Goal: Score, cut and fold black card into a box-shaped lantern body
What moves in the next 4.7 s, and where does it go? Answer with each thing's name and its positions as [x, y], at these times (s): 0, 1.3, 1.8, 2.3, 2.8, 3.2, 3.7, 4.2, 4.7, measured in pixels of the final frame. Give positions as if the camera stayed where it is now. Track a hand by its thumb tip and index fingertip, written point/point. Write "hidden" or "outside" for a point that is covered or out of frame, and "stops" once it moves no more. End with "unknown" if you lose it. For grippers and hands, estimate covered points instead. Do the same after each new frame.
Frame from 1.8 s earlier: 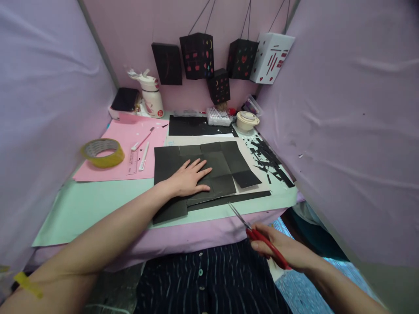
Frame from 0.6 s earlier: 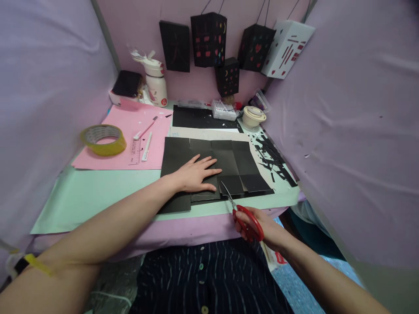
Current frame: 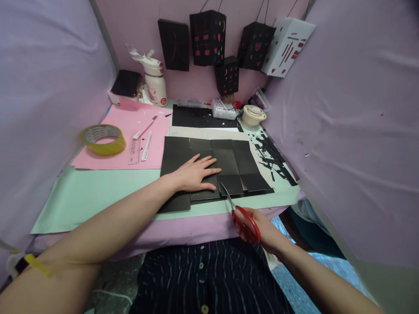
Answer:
red-handled scissors: [238, 212] [234, 210] [233, 210] [232, 210] [230, 208] [230, 206] [230, 204] stops
right hand: [234, 208]/[237, 225] [231, 204]/[231, 220] [231, 203]/[231, 222] [229, 203]/[232, 224] [225, 202]/[229, 223] [225, 201]/[229, 220] stops

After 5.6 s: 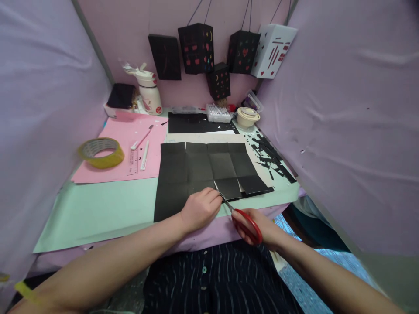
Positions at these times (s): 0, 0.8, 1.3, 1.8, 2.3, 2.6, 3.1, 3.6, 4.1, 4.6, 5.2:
red-handled scissors: [237, 215] [291, 180] [294, 188] [274, 219] [267, 215] [269, 217] [265, 208] [263, 204] [261, 205] stops
left hand: [221, 201]/[219, 203] [253, 236]/[257, 230] [245, 213]/[247, 195] [242, 201]/[238, 179] [242, 206]/[239, 186] stops
right hand: [231, 210]/[239, 229] [275, 183]/[281, 183] [282, 192]/[287, 192] [271, 222]/[270, 226] [261, 215]/[263, 224] [262, 218]/[265, 227] [258, 207]/[263, 220] [256, 201]/[262, 215] [254, 200]/[260, 214] stops

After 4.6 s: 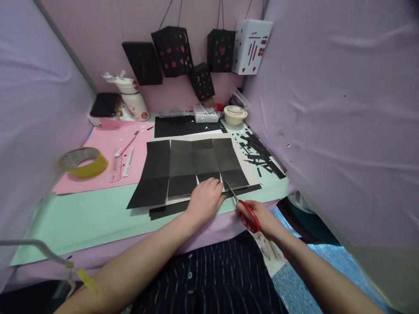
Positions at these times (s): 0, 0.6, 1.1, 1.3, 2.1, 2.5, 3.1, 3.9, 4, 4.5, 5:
red-handled scissors: [242, 206] [240, 205] [239, 205] [239, 204] [237, 201] [237, 201] [237, 200] [254, 216] [267, 209] [227, 173] [228, 172]
left hand: [224, 195]/[222, 189] [224, 189]/[222, 192] [225, 190]/[224, 194] [225, 190]/[223, 195] [225, 192]/[223, 197] [226, 194]/[224, 199] [226, 194]/[223, 200] [225, 191]/[223, 196] [224, 190]/[224, 193] [221, 184]/[222, 185] [220, 172]/[227, 170]
right hand: [234, 201]/[242, 215] [233, 200]/[240, 215] [230, 200]/[237, 219] [231, 199]/[237, 219] [230, 198]/[236, 216] [232, 194]/[235, 218] [232, 194]/[234, 215] [245, 215]/[256, 228] [256, 216]/[267, 220] [226, 181]/[229, 173] [222, 180]/[228, 173]

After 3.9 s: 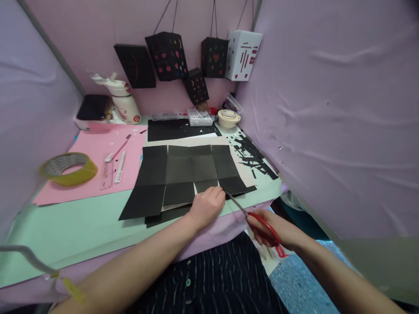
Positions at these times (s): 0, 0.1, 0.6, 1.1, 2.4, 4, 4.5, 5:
red-handled scissors: [252, 218] [264, 211] [224, 177] [225, 176] [276, 176] [227, 227] [271, 190] hidden
left hand: [222, 194]/[221, 199] [222, 193]/[221, 197] [218, 187]/[219, 189] [217, 176]/[223, 173] [173, 190]/[175, 171] [176, 210]/[178, 170] [153, 173]/[141, 159] [159, 181]/[147, 162]
right hand: [243, 217]/[255, 230] [255, 218]/[264, 221] [224, 184]/[225, 176] [219, 183]/[225, 176] [262, 181]/[268, 182] [225, 243]/[221, 237] [256, 193]/[258, 194] unknown

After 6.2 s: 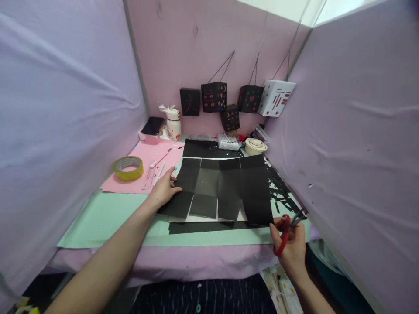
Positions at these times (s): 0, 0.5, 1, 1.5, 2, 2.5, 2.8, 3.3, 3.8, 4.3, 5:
red-handled scissors: [288, 228] [283, 236] [261, 264] [259, 265] [259, 247] [244, 267] [242, 265] [238, 262] [242, 262] [240, 262] [234, 258]
creased black card sheet with flaps: [219, 189] [216, 189] [209, 177] [225, 197] [227, 199] [223, 192] stops
left hand: [182, 188]/[175, 168] [180, 187]/[171, 168] [193, 146]/[200, 133] [239, 156]/[251, 150] [217, 227]/[220, 202] [215, 217]/[217, 195] [215, 230]/[221, 202] [211, 203]/[215, 196] [206, 200]/[212, 194] [206, 200]/[211, 196] [213, 222]/[217, 201]
right hand: [271, 223]/[283, 221] [268, 228]/[278, 226] [247, 261]/[255, 254] [245, 262]/[250, 256] [246, 253]/[250, 253] [235, 275]/[235, 276] [232, 273]/[230, 272] [234, 260]/[228, 272] [239, 268]/[233, 266] [242, 262]/[233, 265] [225, 257]/[230, 274]

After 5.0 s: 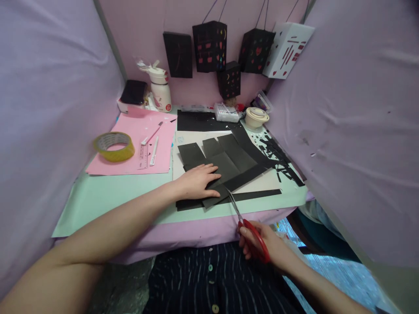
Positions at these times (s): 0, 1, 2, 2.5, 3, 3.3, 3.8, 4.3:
red-handled scissors: [244, 226] [239, 216] [238, 216] [236, 217] [236, 214] [235, 212] [236, 211] [247, 226]
left hand: [220, 196]/[220, 176] [220, 196]/[220, 176] [220, 196]/[220, 176] [219, 196]/[220, 176] [216, 186]/[220, 177] stops
right hand: [237, 227]/[240, 239] [230, 213]/[236, 226] [229, 214]/[236, 228] [227, 212]/[234, 229] [228, 209]/[232, 227] [226, 208]/[233, 225] [227, 207]/[234, 224] [236, 223]/[246, 241]

